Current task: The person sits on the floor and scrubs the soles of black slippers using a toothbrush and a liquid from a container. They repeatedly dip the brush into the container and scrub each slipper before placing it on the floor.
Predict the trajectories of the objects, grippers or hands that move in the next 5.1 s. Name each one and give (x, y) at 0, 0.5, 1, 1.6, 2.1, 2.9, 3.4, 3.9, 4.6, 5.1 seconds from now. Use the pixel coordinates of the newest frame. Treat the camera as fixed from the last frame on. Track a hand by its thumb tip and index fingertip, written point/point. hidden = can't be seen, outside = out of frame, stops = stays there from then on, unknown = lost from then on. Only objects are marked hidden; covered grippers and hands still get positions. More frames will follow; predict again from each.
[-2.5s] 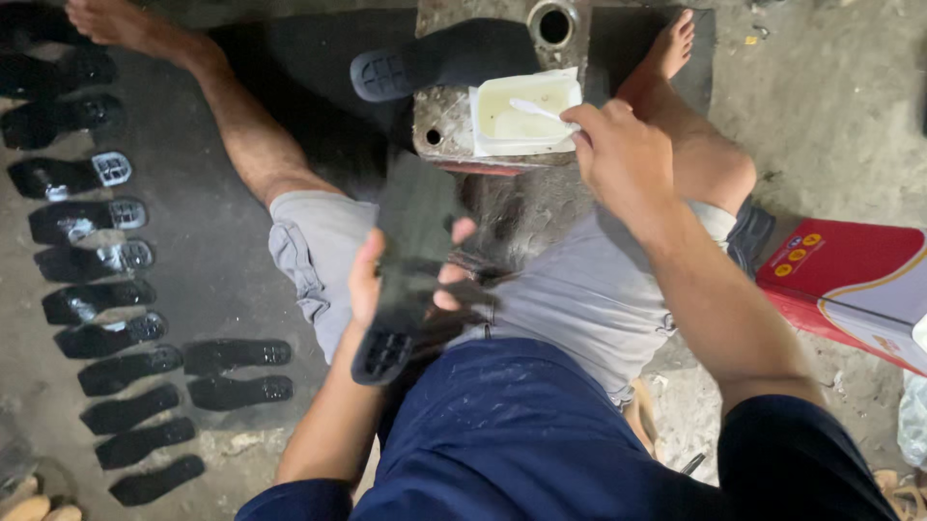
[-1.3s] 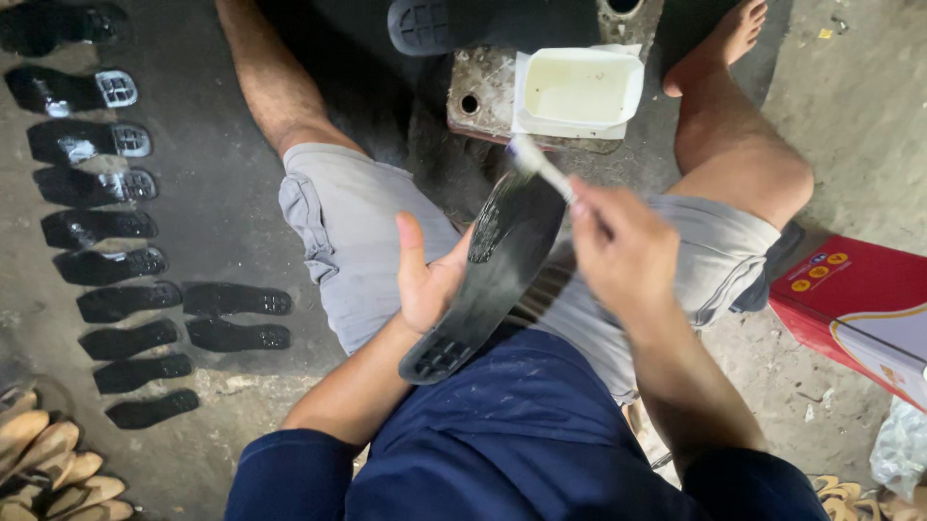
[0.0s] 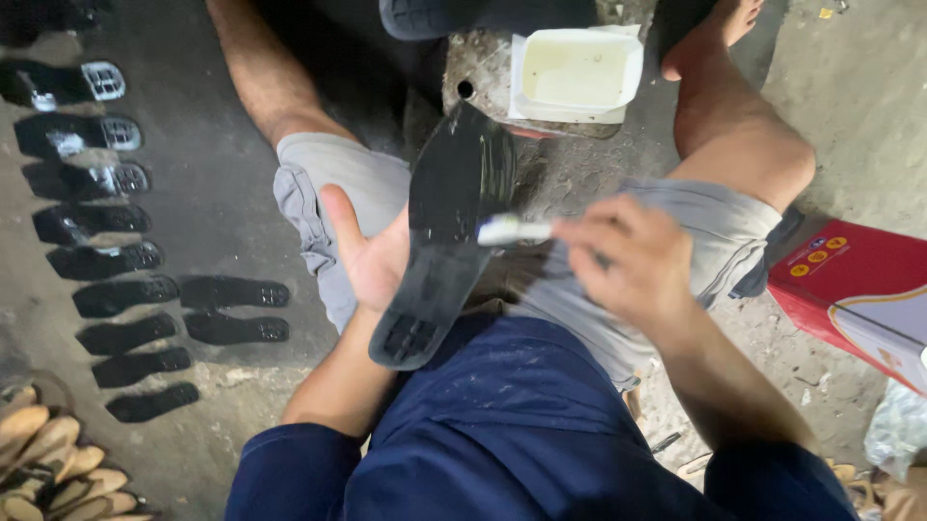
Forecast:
white and blue toothbrush: (542, 230) (587, 89) (536, 202) (525, 204) (525, 236) (548, 212) (621, 107) (519, 207) (539, 262) (532, 282)
black slipper sole: (446, 239) (467, 247) (482, 202) (499, 203) (504, 192) (434, 169) (465, 159) (502, 117) (515, 136) (480, 111)
left hand: (323, 201)/(457, 176) (375, 222)/(469, 208) (354, 192)/(481, 156) (351, 208)/(485, 161) (342, 205)/(481, 154) (322, 167)/(431, 126) (349, 189)/(442, 138) (345, 195)/(462, 122) (343, 173)/(473, 120) (286, 190)/(442, 101)
right hand: (573, 240)/(559, 228) (612, 104)/(607, 90) (552, 218)/(547, 196) (551, 215)/(544, 198) (548, 239)/(539, 222) (575, 220)/(565, 207) (652, 126)/(652, 115) (537, 224)/(532, 206) (571, 255)/(550, 245) (565, 281)/(560, 272)

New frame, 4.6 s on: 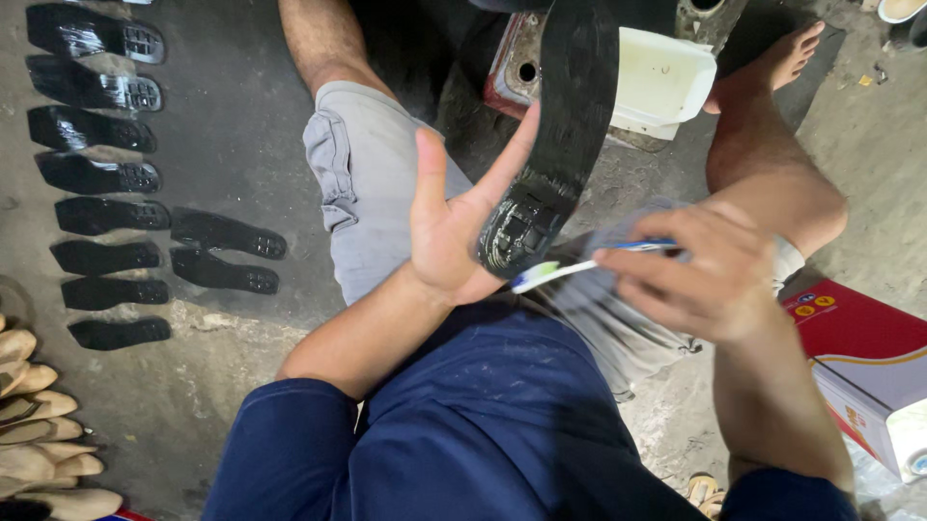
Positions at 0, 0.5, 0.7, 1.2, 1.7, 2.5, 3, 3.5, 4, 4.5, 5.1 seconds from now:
white and blue toothbrush: (589, 263) (572, 282) (650, 269) (674, 190) (685, 150) outside (671, 224) (831, 67) (699, 166) (766, 135) (756, 154)
black slipper sole: (563, 133) (539, 100) (463, 65) (266, 218) (248, 331) (253, 304) stops
black slipper sole: (510, 4) (510, 4) (510, 4) (510, 4) (510, 4) (682, 13) (570, 241) (573, 235) (618, 221) (624, 235) (607, 223)
left hand: (413, 130)/(556, 106) (364, 134)/(540, 78) (284, 177)/(398, 31) (216, 239)/(223, 237) (200, 345)/(217, 355) (405, 184)/(388, 154) (528, 150)/(640, 137) (553, 163)/(609, 160) (524, 143)/(639, 156) (520, 148)/(647, 171) (488, 142)/(633, 163)
right hand: (623, 263)/(607, 249) (605, 288)/(606, 278) (655, 270)/(661, 264) (679, 229)/(685, 209) (686, 182)/(699, 157) (582, 41)/outside (661, 270)/(684, 190) (852, 95)/(856, 75) (707, 184)/(713, 162) (777, 158)/(787, 135) (768, 175)/(780, 159)

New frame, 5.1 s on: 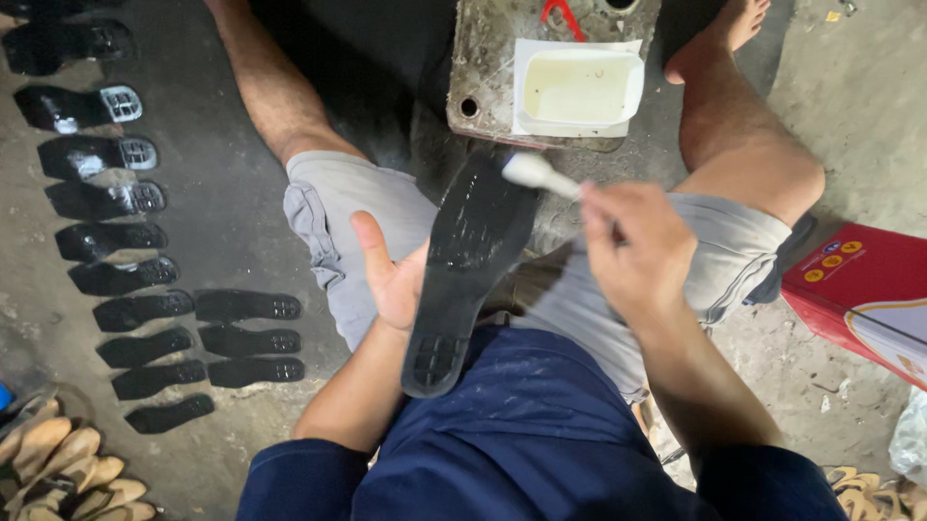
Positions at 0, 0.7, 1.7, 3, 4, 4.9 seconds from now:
white and blue toothbrush: (568, 188) (584, 185) (613, 176) (526, 207) (595, 91) (510, 219)
black slipper sole: (466, 271) (460, 271) (464, 226) (490, 214) (454, 189) (479, 154)
left hand: (350, 223)/(487, 210) (336, 228)/(476, 222) (350, 207)/(470, 174) (357, 219)/(489, 170) (349, 202)/(441, 165) (346, 218)/(467, 152)
right hand: (585, 203)/(587, 189) (606, 200)/(605, 181) (634, 189)/(632, 174) (557, 218)/(550, 208) (622, 111)/(620, 105) (527, 238)/(525, 223)

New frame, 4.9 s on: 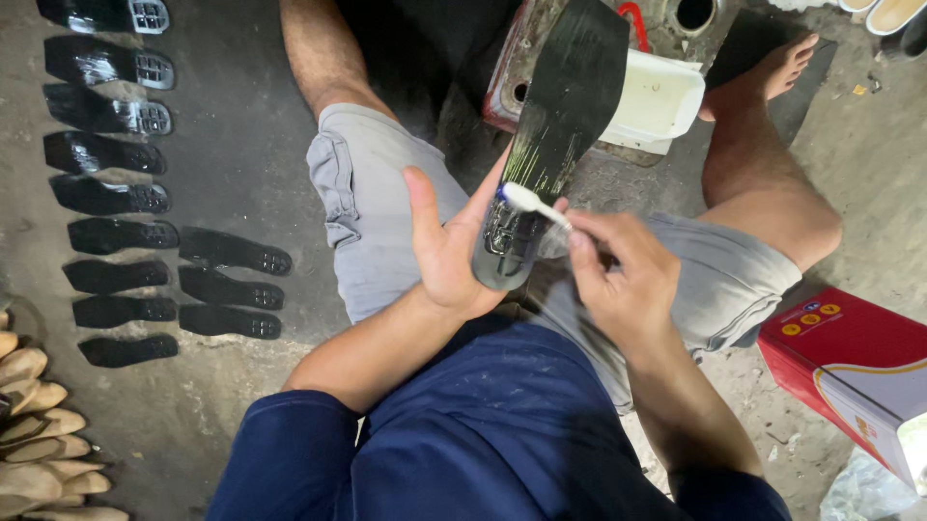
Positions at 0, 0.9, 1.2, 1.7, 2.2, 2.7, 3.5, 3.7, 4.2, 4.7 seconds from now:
white and blue toothbrush: (556, 217) (561, 233) (555, 294) (684, 207) (636, 143) (677, 204) outside outside (819, 373) (843, 344)
black slipper sole: (550, 145) (552, 144) (511, 111) (346, 101) (275, 360) (258, 356) stops
left hand: (398, 176)/(529, 141) (383, 159)/(529, 131) (328, 141)/(482, 105) (232, 156)/(248, 125) (209, 380)/(220, 381) (240, 344)/(204, 359) (738, 262)/(743, 244) (723, 141)/(709, 97) outside outside
right hand: (569, 239)/(570, 224) (586, 244)/(582, 232) (571, 293)/(577, 286) (676, 231)/(685, 219) (631, 167)/(648, 139) (648, 204)/(658, 185) (905, 216)/outside outside (793, 351)/(795, 368) (802, 327)/(837, 353)

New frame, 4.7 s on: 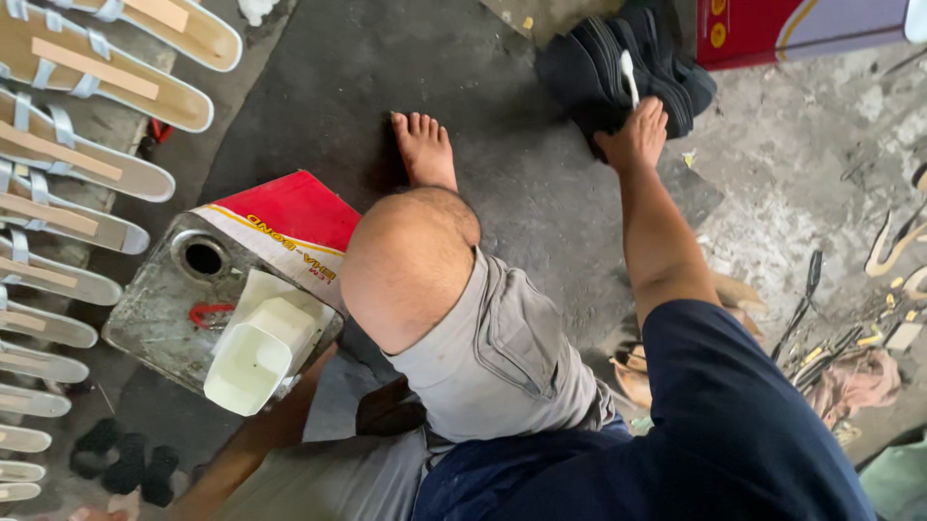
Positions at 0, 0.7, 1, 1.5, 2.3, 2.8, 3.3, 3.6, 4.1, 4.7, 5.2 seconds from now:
white and blue toothbrush: (633, 87) (627, 72) (495, 113) (173, 365) (90, 284) (228, 390) (300, 377) (345, 475) (285, 498) (286, 504) (312, 495)
stack of black soles: (591, 84) (570, 95) (322, 173) outside (105, 445) outside stops
left hand: (48, 482)/(13, 488) (98, 498)/(63, 499) (243, 474)/(180, 432) outside/(56, 508) (183, 454)/(37, 472) outside outside/(316, 480) outside/(338, 473) outside/(345, 481) outside/(324, 516) outside/(340, 518)
right hand: (597, 130)/(642, 98) (567, 130)/(605, 109) (453, 270)/(481, 205) (219, 421)/(208, 383) (154, 331)/(166, 303) (242, 381)/(230, 377) (307, 378)/(297, 364) (352, 468)/(335, 460) (313, 497)/(290, 499) (315, 506)/(290, 513) (326, 492)/(308, 488)

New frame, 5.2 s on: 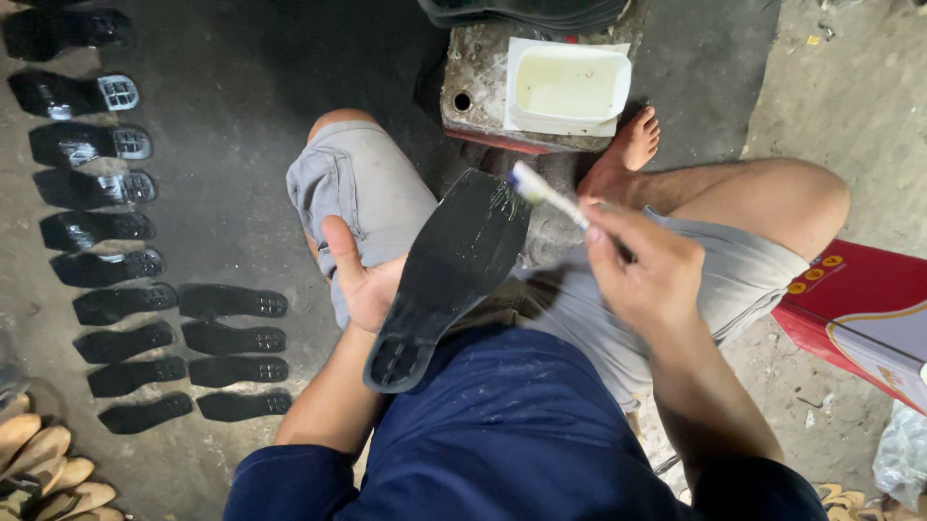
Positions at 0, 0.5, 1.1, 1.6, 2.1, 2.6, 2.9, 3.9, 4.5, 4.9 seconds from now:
white and blue toothbrush: (569, 210) (535, 239) (517, 210) (500, 276) (526, 202) (609, 87) (607, 63) (507, 220) (502, 214) (563, 261)
black slipper sole: (445, 279) (434, 248) (474, 239) (457, 223) (468, 215) (443, 182) (442, 180) (467, 172) (450, 157) (285, 154)
left hand: (324, 231)/(465, 238) (349, 194)/(453, 178) (345, 223)/(486, 190) (323, 223)/(470, 169) (324, 213)/(472, 172) (335, 189)/(438, 151) (332, 196)/(439, 156) (337, 208)/(463, 161) (309, 212)/(440, 145) (200, 227)/(269, 140)
right hand: (594, 225)/(594, 204) (559, 250)/(554, 233) (547, 235)/(535, 219) (529, 276)/(515, 261) (547, 230)/(541, 215) (630, 112)/(629, 103) (637, 79)/(637, 72) (529, 237)/(518, 227) (531, 234)/(519, 224) (566, 267)/(570, 258)

